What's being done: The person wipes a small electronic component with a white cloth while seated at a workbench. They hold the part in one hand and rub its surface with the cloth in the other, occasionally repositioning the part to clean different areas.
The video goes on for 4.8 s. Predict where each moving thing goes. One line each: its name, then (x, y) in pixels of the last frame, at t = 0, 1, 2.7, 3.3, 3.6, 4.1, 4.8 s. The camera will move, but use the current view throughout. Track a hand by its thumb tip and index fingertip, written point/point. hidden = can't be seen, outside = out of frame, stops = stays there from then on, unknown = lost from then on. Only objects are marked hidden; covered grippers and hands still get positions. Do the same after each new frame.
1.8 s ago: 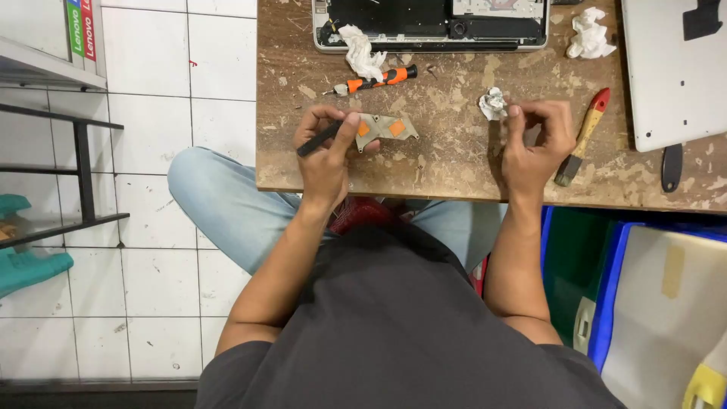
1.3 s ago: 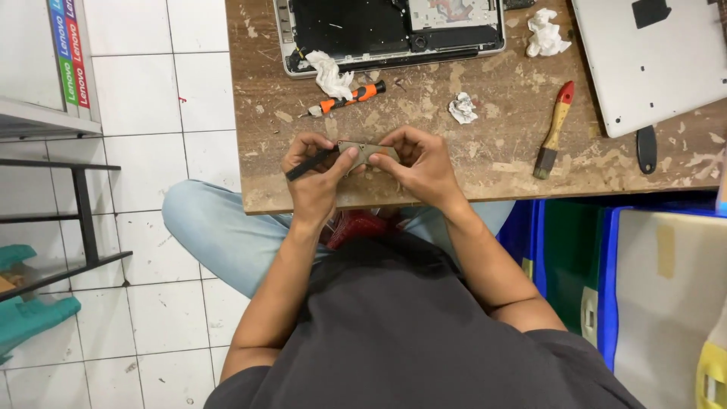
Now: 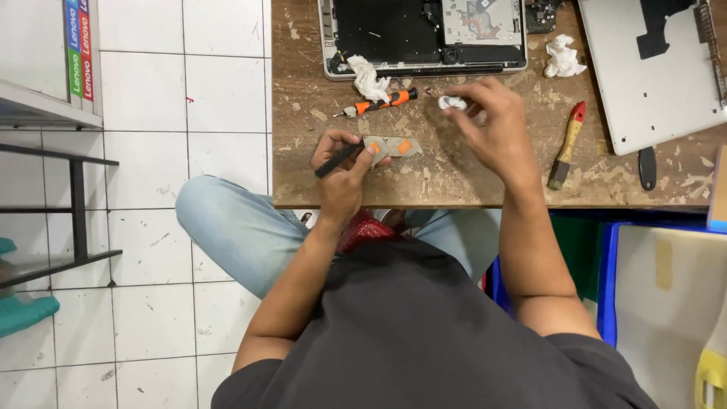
crumpled white tissue ball: (563, 57) (563, 57) (563, 57) (554, 64) (540, 93) (481, 137) (424, 143)
left hand: (374, 147)/(360, 144) (370, 145)/(357, 145) (372, 142)/(355, 141) (377, 143)/(357, 138) (378, 145)/(358, 138) (359, 132)/(355, 139) (384, 142)/(377, 134)
right hand: (448, 113)/(449, 94) (366, 101)/(361, 92) (547, 41)/(580, 20) (539, 64)/(543, 61) (529, 93)/(527, 91) (488, 133)/(480, 104) (417, 145)/(419, 137)

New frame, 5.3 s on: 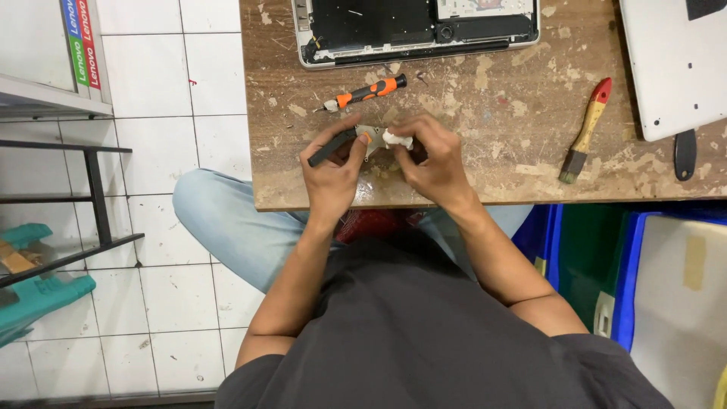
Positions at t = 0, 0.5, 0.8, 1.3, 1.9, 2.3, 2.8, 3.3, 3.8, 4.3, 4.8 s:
crumpled white tissue ball: (398, 139) (400, 140) (401, 135) (403, 133) (398, 133) (398, 125) (397, 130) (420, 120) (410, 137) (401, 139) (402, 134)
right hand: (393, 139)/(394, 132) (393, 137)/(396, 131) (394, 138)/(397, 132) (396, 136)/(397, 128) (392, 136)/(393, 127) (389, 132)/(390, 122) (390, 134)/(390, 121) (414, 132)/(410, 124) (395, 139)/(395, 125) (393, 138)/(392, 132) (392, 137)/(390, 131)

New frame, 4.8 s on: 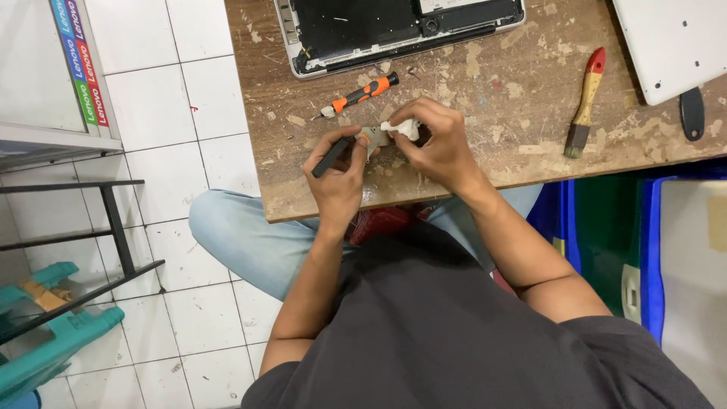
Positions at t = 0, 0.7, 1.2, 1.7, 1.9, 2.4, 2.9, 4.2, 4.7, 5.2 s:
crumpled white tissue ball: (402, 130) (423, 129) (412, 129) (408, 127) (408, 124) (398, 131) (440, 117) (433, 146) (435, 135) (410, 136)
right hand: (393, 133)/(390, 128) (412, 134)/(409, 125) (405, 136)/(398, 128) (400, 135)/(395, 127) (400, 132)/(395, 124) (395, 134)/(386, 125) (425, 120)/(421, 111) (411, 144)/(409, 141) (416, 137)/(419, 117) (395, 138)/(397, 129)

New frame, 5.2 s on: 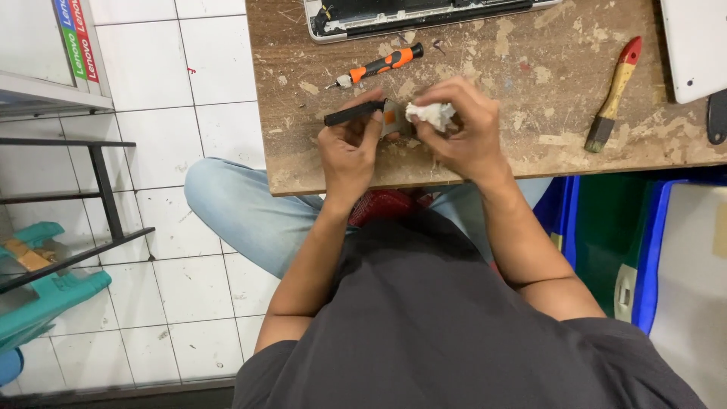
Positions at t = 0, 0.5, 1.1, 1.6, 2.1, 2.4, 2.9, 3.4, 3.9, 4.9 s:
crumpled white tissue ball: (431, 115) (403, 117) (404, 113) (483, 85) (480, 100) (482, 100) (483, 102) (474, 117) (452, 125) (445, 128)
left hand: (380, 117)/(381, 96) (385, 118)/(382, 91) (385, 120)/(382, 93) (382, 120)/(377, 98) (375, 115)/(370, 95) (376, 115)/(369, 94) (373, 115)/(367, 96) (374, 114)/(369, 94) (380, 112)/(362, 102) (368, 116)/(360, 116)
right hand: (415, 116)/(418, 106) (394, 118)/(392, 111) (396, 118)/(395, 110) (464, 75)/(476, 66) (469, 92)/(473, 86) (469, 90)/(473, 87) (468, 92)/(473, 89) (455, 110)/(465, 92) (429, 125)/(434, 113) (427, 126)/(432, 104)

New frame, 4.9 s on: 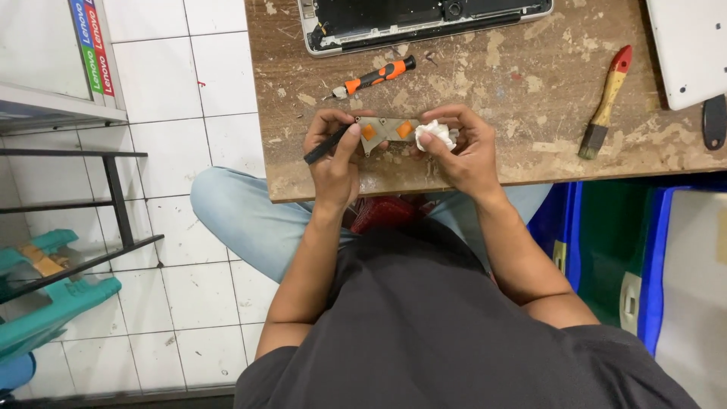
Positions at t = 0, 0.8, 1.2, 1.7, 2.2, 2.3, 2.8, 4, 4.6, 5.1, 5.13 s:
metal heatsink with copper pads and black fins: (367, 130) (369, 124) (374, 125) (379, 137) (388, 147) (390, 147) stops
crumpled white tissue ball: (436, 135) (441, 130) (419, 127) stops
left hand: (360, 124)/(353, 125) (367, 124)/(353, 117) (378, 128)/(367, 120) (389, 138)/(376, 137) (401, 149)/(403, 118) stops
right hand: (418, 134)/(423, 112) (419, 127)/(425, 114) (404, 120)/(413, 121) (413, 124)/(421, 119) (413, 126)/(421, 120) (413, 127)/(422, 120) (412, 125)/(422, 118) (410, 124)/(421, 120) stops

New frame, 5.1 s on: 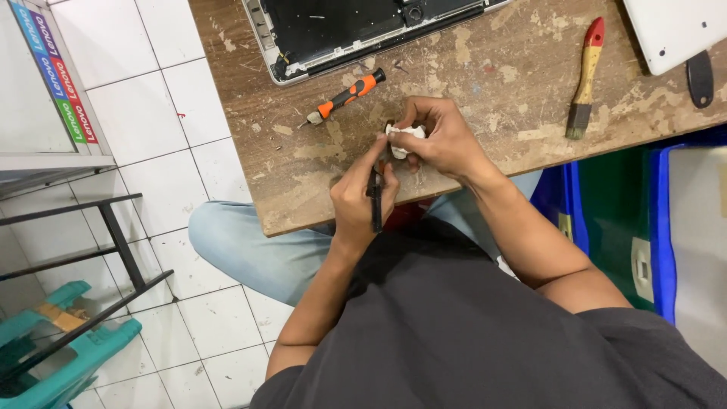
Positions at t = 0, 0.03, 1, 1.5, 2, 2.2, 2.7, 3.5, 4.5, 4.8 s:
metal heatsink with copper pads and black fins: (377, 172) (378, 171) (380, 168) (344, 154) (344, 160) (347, 160) (365, 159) stops
crumpled white tissue ball: (404, 137) (405, 137) (407, 121) (432, 124) (429, 134) (420, 140) (399, 136) (394, 133) (393, 131) (391, 126)
left hand: (385, 164)/(383, 137) (385, 164)/(382, 137) (390, 163)/(388, 132) (361, 161)/(348, 133) (358, 167)/(347, 136) (361, 164)/(350, 135) (372, 154)/(369, 137) (376, 156)/(360, 146) stops
right hand: (388, 136)/(398, 131) (388, 137)/(397, 132) (393, 114)/(403, 113) (417, 115)/(429, 113) (415, 123)/(426, 121) (403, 131)/(412, 125) (385, 129)/(391, 126) (379, 132)/(384, 126) (377, 132)/(381, 125) (374, 128)/(379, 122)

